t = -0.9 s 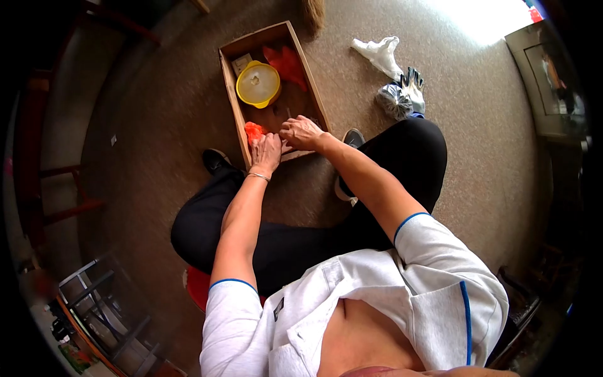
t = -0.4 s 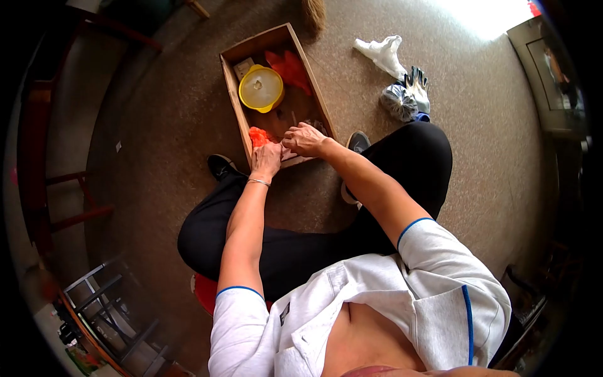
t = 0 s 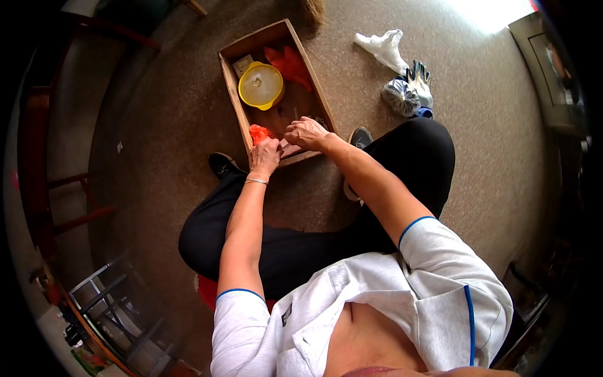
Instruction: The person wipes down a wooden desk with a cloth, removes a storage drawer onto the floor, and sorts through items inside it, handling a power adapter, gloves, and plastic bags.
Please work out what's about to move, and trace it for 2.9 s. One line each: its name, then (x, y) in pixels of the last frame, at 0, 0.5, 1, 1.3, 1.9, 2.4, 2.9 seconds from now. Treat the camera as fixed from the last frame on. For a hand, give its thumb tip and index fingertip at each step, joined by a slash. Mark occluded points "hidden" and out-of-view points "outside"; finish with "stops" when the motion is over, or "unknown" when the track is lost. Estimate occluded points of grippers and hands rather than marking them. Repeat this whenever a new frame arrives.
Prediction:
flat pale pink packet: (290, 148) (287, 153) (302, 141) (303, 136) (302, 137) (290, 148) (290, 147)
right hand: (291, 143)/(290, 139) (286, 151)/(283, 149) (280, 151)/(281, 147) (278, 148)/(280, 146) (280, 149)/(283, 147) (293, 138)/(294, 137) (294, 134)/(296, 134)

